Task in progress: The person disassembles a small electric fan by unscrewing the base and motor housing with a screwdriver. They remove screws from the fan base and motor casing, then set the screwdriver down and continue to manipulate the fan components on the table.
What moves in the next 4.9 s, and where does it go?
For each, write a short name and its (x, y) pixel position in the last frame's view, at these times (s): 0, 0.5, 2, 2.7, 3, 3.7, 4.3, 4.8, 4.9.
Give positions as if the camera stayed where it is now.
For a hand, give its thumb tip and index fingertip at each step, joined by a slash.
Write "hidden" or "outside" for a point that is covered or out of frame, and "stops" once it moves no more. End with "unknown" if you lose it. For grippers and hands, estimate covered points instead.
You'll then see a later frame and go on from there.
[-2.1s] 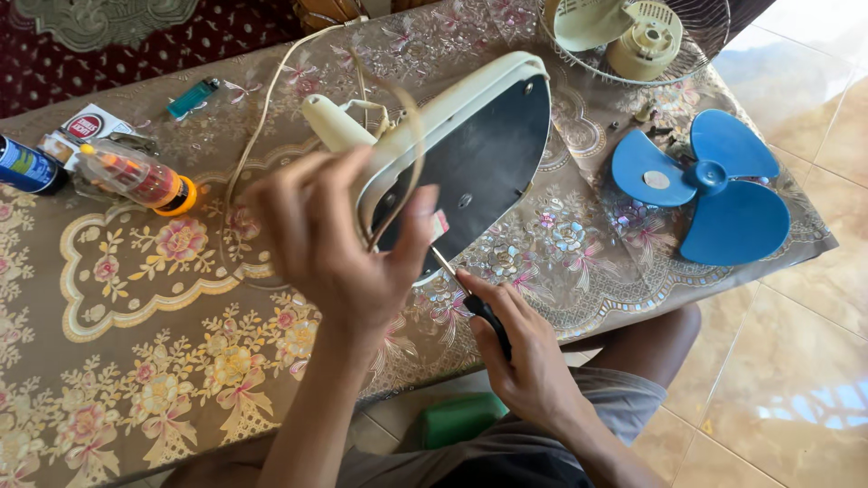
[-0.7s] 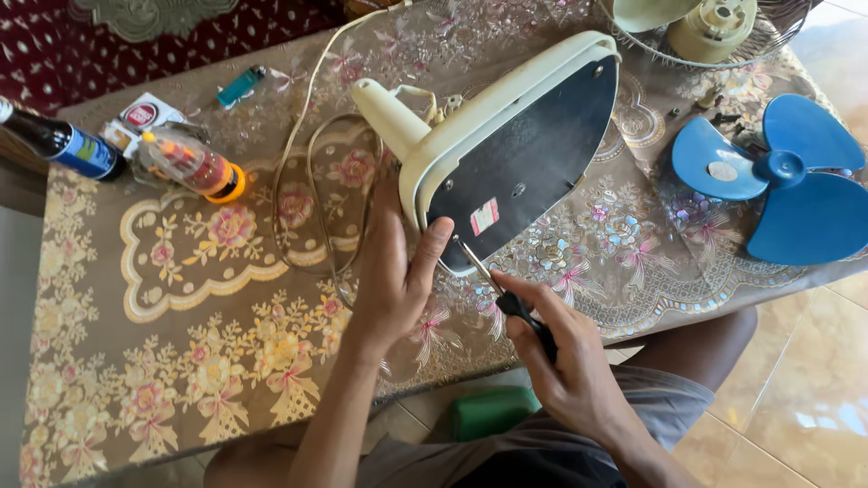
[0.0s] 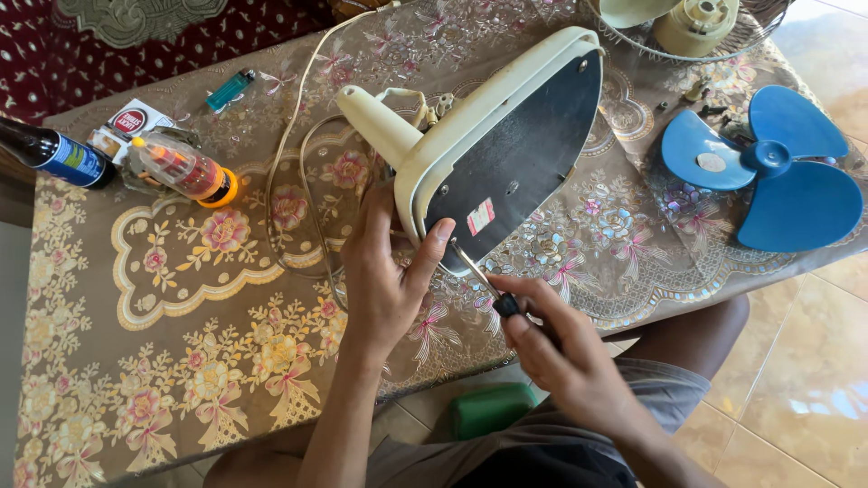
cream fan base with black bottom plate: (496, 149) (495, 149) (499, 149) (508, 153) (498, 152) (498, 137) (499, 122) stops
black-handled screwdriver: (509, 306) (520, 301) (546, 290) (570, 294) (599, 288) (619, 252) (635, 221) (627, 226) (622, 234)
left hand: (449, 222)/(421, 195) (448, 220)/(417, 194) (463, 216)/(429, 195) (487, 221)/(451, 206) (482, 215)/(441, 186) (494, 194)/(454, 175) (503, 185)/(437, 150) (502, 184)/(444, 150) (502, 184)/(446, 153)
right hand: (514, 319)/(493, 278) (537, 309)/(502, 279) (551, 316)/(515, 264) (572, 322)/(535, 265) (591, 317)/(573, 247) (716, 243)/(681, 225) (692, 231)/(695, 220) (681, 240)/(668, 219) (684, 222)/(663, 221)

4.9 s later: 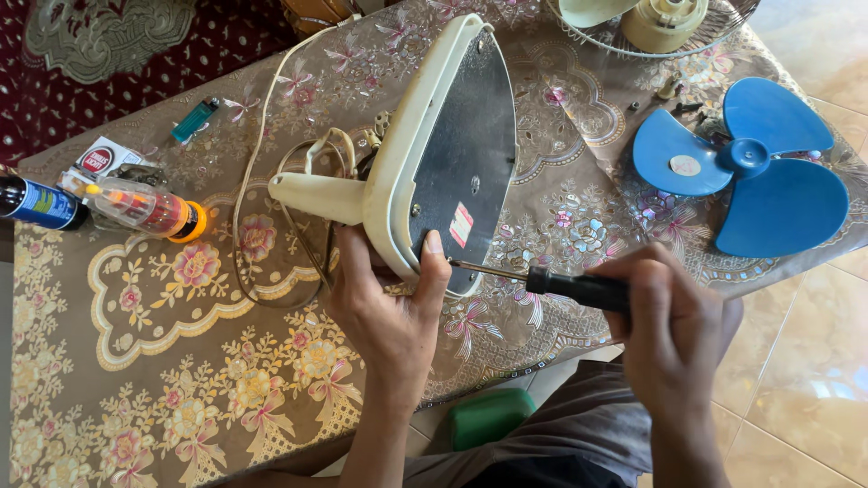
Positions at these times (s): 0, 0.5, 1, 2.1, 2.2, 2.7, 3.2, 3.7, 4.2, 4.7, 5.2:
cream fan base with black bottom plate: (441, 157) (439, 158) (439, 159) (461, 159) stops
black-handled screwdriver: (559, 283) (556, 282) (554, 289) (564, 253) stops
orange and red screwdriver handle: (144, 207) (144, 207) (144, 207) (144, 207) (142, 199) (191, 271) (228, 320) (163, 342) (183, 412) (367, 355) (288, 351)
orange screwdriver bit holder: (180, 220) (180, 220) (180, 220) (180, 220) (180, 212) (220, 288) (240, 337) (211, 335) stops
clear plastic dome lid with yellow tip: (126, 202) (126, 202) (126, 202) (126, 202) (125, 194) (184, 266) (166, 340) (280, 357) (244, 371) (244, 371) (236, 372)
left hand: (434, 233)/(374, 203) (433, 232)/(374, 208) (432, 234)/(363, 205) (132, 183)/(13, 191) (160, 181)/outside (201, 288)/(133, 274) (245, 348)/(168, 319) (183, 352)/(126, 325) (165, 441)/(144, 418) (157, 334)/(121, 324) (158, 319)/(134, 323)
right hand: (628, 263)/(611, 258) (623, 262)/(610, 260) (621, 273)/(619, 277) (566, 275)/(564, 241) (565, 271)/(565, 242) (227, 413)/(199, 360) (146, 360)/(103, 329) (280, 387)/(249, 335) (218, 415)/(181, 354) (326, 357)/(320, 331) (251, 384)/(248, 326)

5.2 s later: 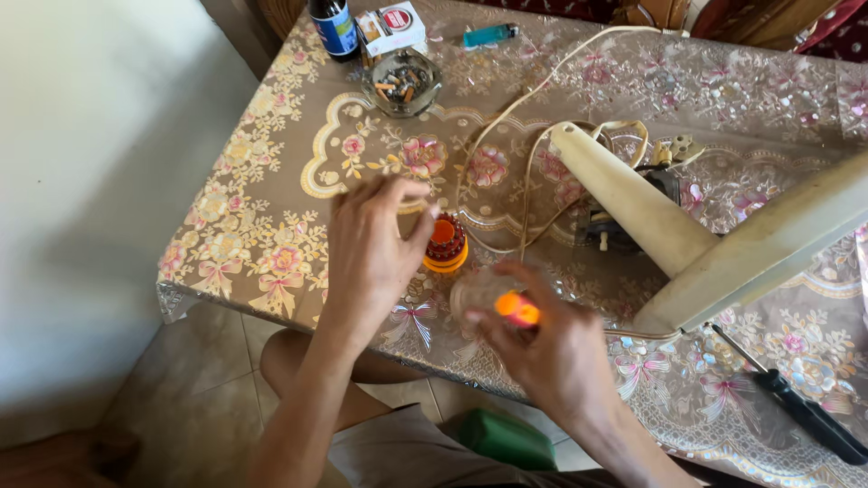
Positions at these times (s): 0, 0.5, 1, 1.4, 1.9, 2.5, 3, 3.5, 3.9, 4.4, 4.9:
orange and red screwdriver handle: (517, 310) (537, 208) (456, 202) (471, 209) (365, 114) (359, 353) (359, 353) (359, 353) (440, 415) outside outside
orange screwdriver bit holder: (443, 244) (443, 244) (443, 244) (434, 246) (345, 151) (356, 143) stops
clear plastic dome lid with yellow tip: (483, 301) (474, 216) (441, 224) (440, 216) (341, 109) stops
small metal screwdriver bit: hidden (358, 178) (340, 263) (347, 264) (356, 266) (365, 268) (296, 325) (211, 395) (245, 400) (486, 454) outside
left hand: (434, 207)/(418, 197) (347, 171)/(335, 176) (321, 236)/(320, 235) (372, 267)/(379, 268) (287, 91)/(288, 100) (342, 252)/(339, 255) (200, 290)/(183, 269) (189, 410)/(209, 406) (225, 406)/(228, 408) (473, 448)/(474, 437) outside
right hand: (474, 316)/(501, 266) (466, 227)/(498, 175) (425, 246)/(451, 178) (425, 256)/(461, 232) (291, 134)/(331, 123) (418, 287)/(423, 278) (418, 417)/(394, 372) (519, 410)/(515, 398) (452, 372)/(454, 343) outside/(558, 481) outside

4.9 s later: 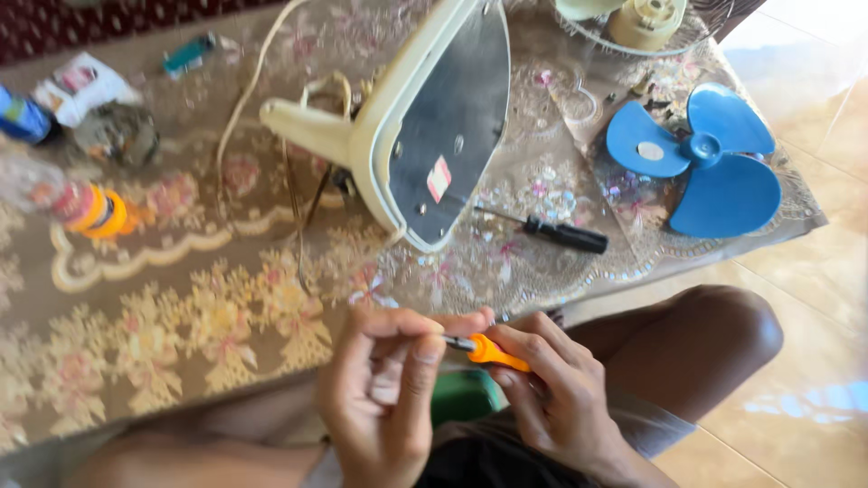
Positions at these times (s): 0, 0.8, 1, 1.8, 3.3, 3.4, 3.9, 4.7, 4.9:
cream fan base with black bottom plate: (431, 122) (431, 122) (435, 116) (431, 115) (422, 105) (422, 105) (421, 98) stops
orange and red screwdriver handle: (502, 357) (482, 201) (476, 197) (475, 215) (453, 188) (454, 188) (473, 175) (486, 194) (492, 203)
small metal screwdriver bit: (449, 340) (428, 209) (425, 209) (424, 211) (407, 185) (411, 192) (415, 187) (433, 206) (429, 205)
small metal screw: (420, 209) (420, 209) (420, 209) (420, 209) (404, 189) (406, 195) (409, 189) hidden hidden
left hand: (431, 337)/(424, 328) (387, 159)/(328, 98) (391, 165)/(354, 120) (388, 174)/(350, 134) (377, 171)/(345, 160) (379, 170)/(345, 159) (384, 170)/(349, 158) (410, 196)/(418, 177) (405, 201)/(410, 186)
right hand: (494, 367)/(493, 329) (481, 235)/(482, 218) (476, 232)/(476, 215) (475, 240)/(475, 229) (479, 208)/(486, 200) (483, 206)/(485, 203) (501, 208)/(505, 190) (493, 220)/(493, 203) (491, 223)/(492, 206)

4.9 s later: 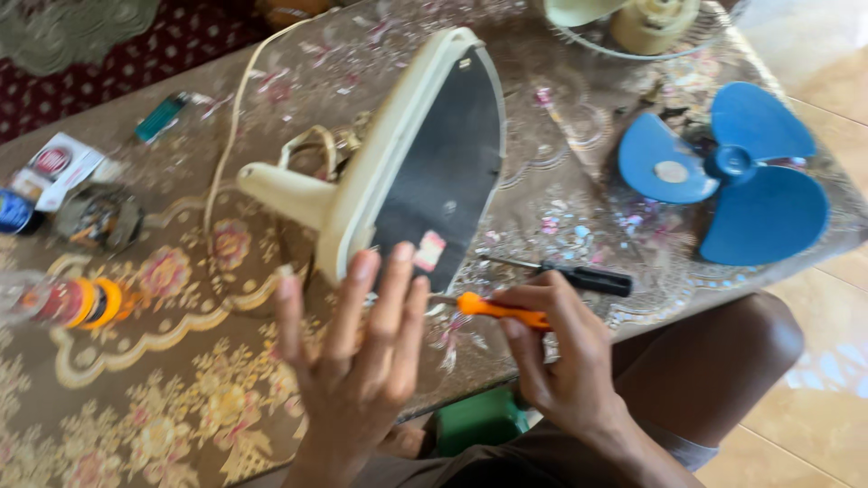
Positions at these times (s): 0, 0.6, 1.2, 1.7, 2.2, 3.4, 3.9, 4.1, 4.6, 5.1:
orange and red screwdriver handle: (510, 312) (836, 220) (827, 229) (570, 282) (500, 285) (484, 293) (461, 254) (462, 261) (475, 260) (466, 290)
small metal screwdriver bit: (437, 298) (772, 178) (776, 185) (472, 258) (400, 249) (409, 250) (398, 249) (404, 255) (421, 248) (394, 257)
small metal screw: hidden (644, 180) (684, 88) hidden hidden hidden hidden hidden hidden hidden
left hand: (409, 300)/(413, 284) (639, 187)/(637, 176) (674, 111)/(676, 79) (376, 293)/(283, 254) (390, 267)/(310, 217) (394, 258)/(311, 213) (389, 257)/(311, 207) (388, 264)/(313, 214) (405, 262)/(323, 212) (398, 268)/(314, 212)
right hand: (509, 313)/(509, 295) outside/(841, 214) outside/(834, 228) (576, 281)/(566, 262) (494, 283)/(505, 265) (479, 317)/(447, 251) (490, 298)/(420, 224) (493, 270)/(445, 229) (484, 291)/(471, 264) (438, 307)/(405, 242)

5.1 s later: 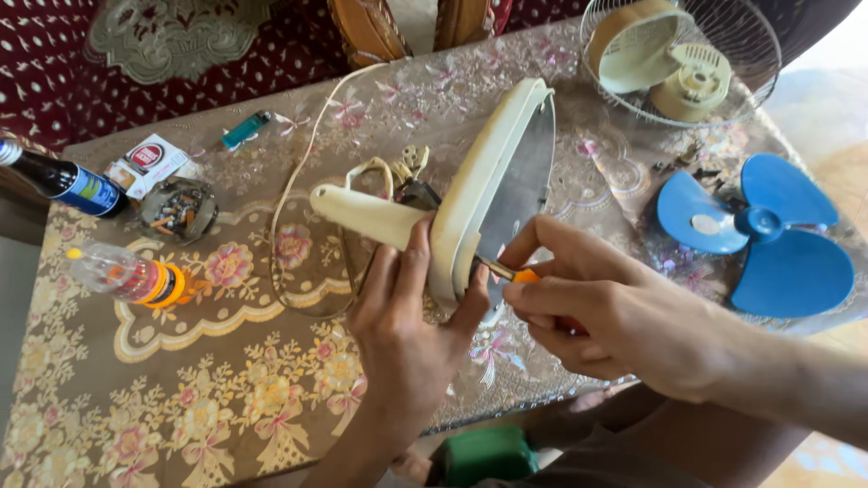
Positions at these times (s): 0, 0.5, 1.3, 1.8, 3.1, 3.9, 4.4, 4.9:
cream fan base with black bottom plate: (494, 192) (487, 189) (489, 206) (489, 205) (495, 217) (492, 210) stops
black-handled screwdriver: (571, 307) (571, 307) (571, 307) (571, 307) (571, 307) (571, 307) (571, 307) (639, 327)
orange and red screwdriver handle: (545, 296) (537, 288) (526, 278) (521, 294) (524, 294) (534, 283) (613, 257) (632, 259)
small metal screwdriver bit: (483, 262) hidden hidden (482, 274) (482, 277) (475, 273) (572, 260) (574, 263)
left hand: (484, 272)/(425, 215) (476, 267)/(416, 211) (476, 273)/(419, 221) (481, 282)/(422, 228) (483, 292)/(425, 229) (474, 281)/(422, 219) (477, 288)/(427, 220) (483, 280)/(428, 214)
right hand: (520, 307)/(492, 250) (541, 276)/(507, 251) (541, 296)/(518, 256) (526, 319)/(532, 313) (534, 318)/(511, 272) (556, 278)/(512, 248) (599, 283)/(584, 248) (634, 337)/(638, 303)

